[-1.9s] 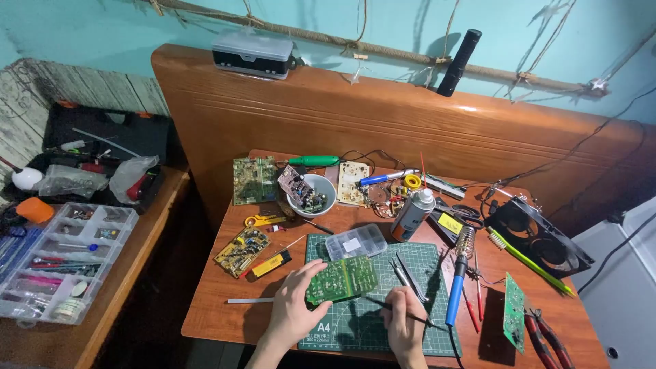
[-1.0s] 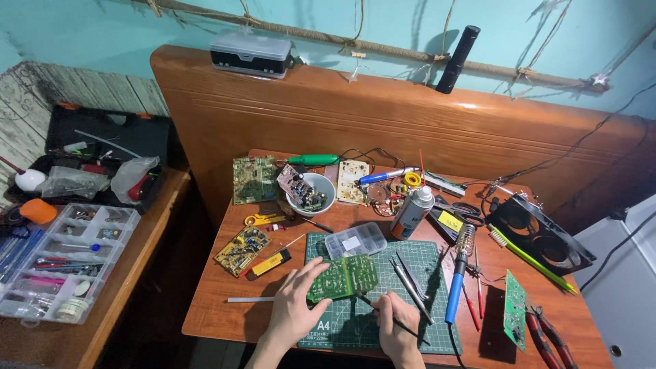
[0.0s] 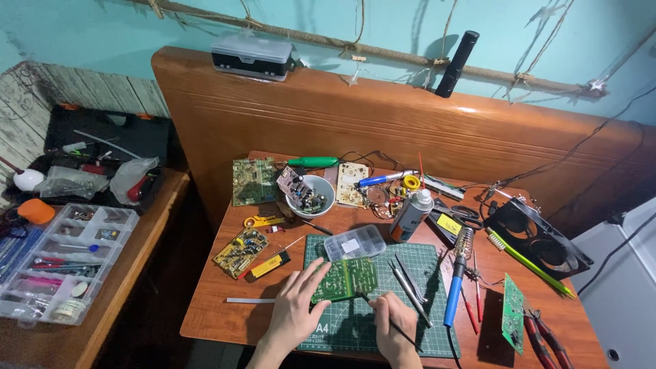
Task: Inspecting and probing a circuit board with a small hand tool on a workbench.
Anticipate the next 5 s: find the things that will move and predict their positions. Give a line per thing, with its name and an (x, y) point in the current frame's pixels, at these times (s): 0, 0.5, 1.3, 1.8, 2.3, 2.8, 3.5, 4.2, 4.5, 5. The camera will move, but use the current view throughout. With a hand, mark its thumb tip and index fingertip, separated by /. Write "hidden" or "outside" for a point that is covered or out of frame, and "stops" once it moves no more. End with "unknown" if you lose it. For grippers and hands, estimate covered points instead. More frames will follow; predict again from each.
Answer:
thin black brush: (392, 323) (396, 326) (397, 329) (405, 332) (399, 328) (399, 329) (401, 329) (403, 330) (406, 332) (397, 325)
right hand: (382, 298)/(372, 312) (391, 303)/(372, 312) (392, 306)/(372, 321) (404, 312)/(380, 320) (396, 307)/(374, 312) (395, 304)/(374, 320) (399, 308)/(377, 311) (402, 313)/(379, 312) (401, 310)/(380, 316) (391, 303)/(374, 303)

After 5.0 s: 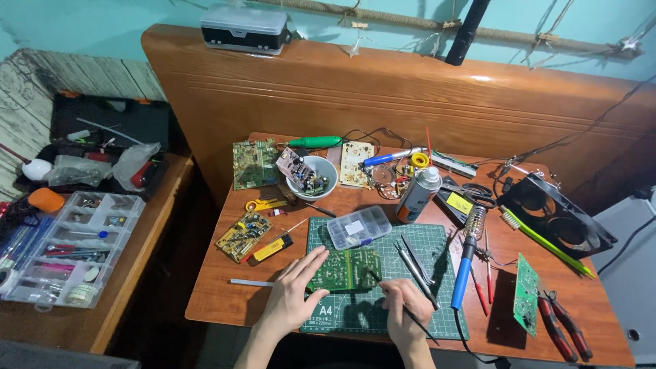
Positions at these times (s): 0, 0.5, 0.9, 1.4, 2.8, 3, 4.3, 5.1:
left hand: (327, 291)/(328, 249) (327, 291)/(328, 250) (329, 295)/(330, 252) (329, 295)/(331, 253) (329, 298)/(337, 262) (329, 299)/(338, 264) (329, 300)/(332, 255) (329, 298)/(330, 254)
right hand: (395, 285)/(378, 285) (398, 283)/(380, 292) (406, 284)/(387, 294) (395, 284)/(379, 290) (405, 295)/(377, 298) (399, 288)/(377, 292) (407, 296)/(383, 311) (398, 289)/(380, 302)

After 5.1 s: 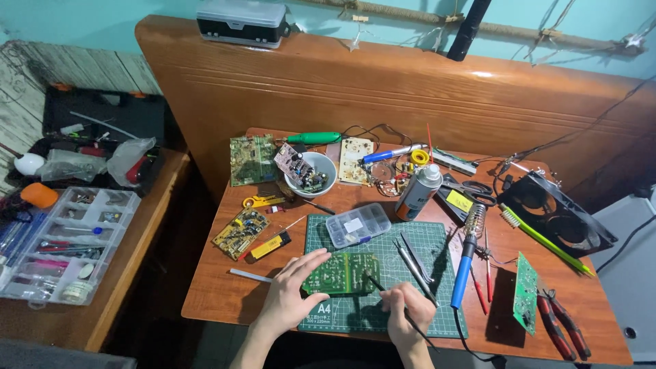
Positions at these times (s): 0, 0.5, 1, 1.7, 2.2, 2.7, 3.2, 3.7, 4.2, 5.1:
thin black brush: (400, 310) (403, 318) (400, 314) (405, 309) (408, 310) (410, 316) (407, 314) (405, 313) (414, 324) (397, 311)
right hand: (397, 287)/(379, 301) (399, 289)/(386, 313) (391, 287)/(385, 314) (401, 288)/(379, 293) (410, 289)/(385, 302) (415, 290)/(388, 308) (409, 290)/(384, 303) (407, 293)/(381, 301) (424, 304)/(388, 312) (396, 290)/(371, 294)

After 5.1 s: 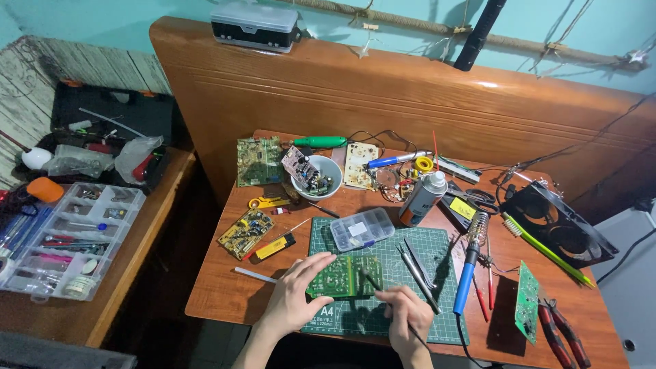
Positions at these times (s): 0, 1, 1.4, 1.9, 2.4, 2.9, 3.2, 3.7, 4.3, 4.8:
thin black brush: (401, 316) (409, 321) (401, 321) (398, 319) (395, 316) (402, 320) (407, 323) (407, 281) (426, 306) (401, 310)
right hand: (400, 294)/(375, 298) (414, 301)/(385, 305) (401, 297)/(374, 305) (402, 299)/(372, 307) (396, 297)/(371, 303) (403, 296)/(380, 314) (403, 298)/(386, 315) (412, 295)/(406, 278) (416, 296)/(413, 295) (407, 299)/(391, 295)

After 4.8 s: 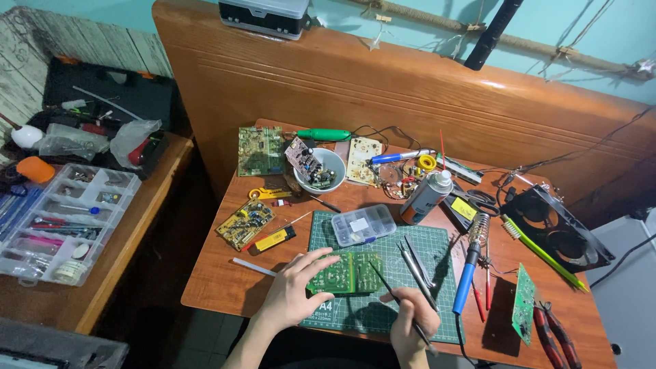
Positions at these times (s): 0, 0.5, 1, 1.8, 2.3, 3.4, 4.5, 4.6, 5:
thin black brush: (402, 307) (394, 305) (391, 301) (394, 312) (394, 314) (387, 307) (399, 315) (401, 316) (396, 306)
right hand: (408, 297)/(392, 292) (393, 289)/(380, 299) (388, 285)/(379, 300) (393, 292)/(379, 305) (388, 292)/(378, 307) (371, 289)/(372, 294) (397, 297)/(387, 299) (402, 299)/(389, 306) (383, 288)/(383, 293)

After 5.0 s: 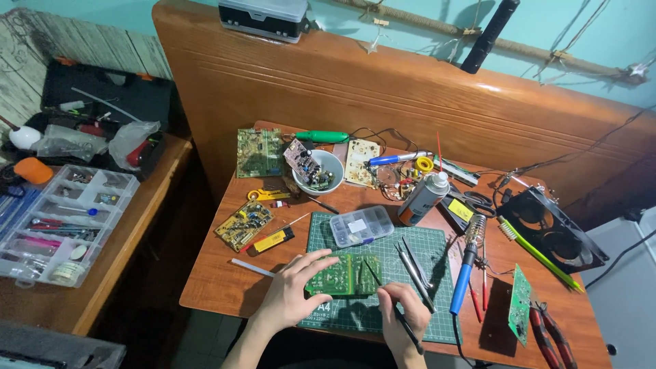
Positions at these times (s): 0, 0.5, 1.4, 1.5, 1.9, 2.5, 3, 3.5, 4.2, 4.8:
right hand: (381, 289)/(381, 293) (408, 300)/(381, 296) (403, 294)/(379, 300) (406, 296)/(380, 300) (398, 293)/(377, 300) (408, 298)/(385, 308) (412, 301)/(384, 308) (409, 299)/(383, 305) (413, 301)/(386, 308) (414, 302)/(386, 309)

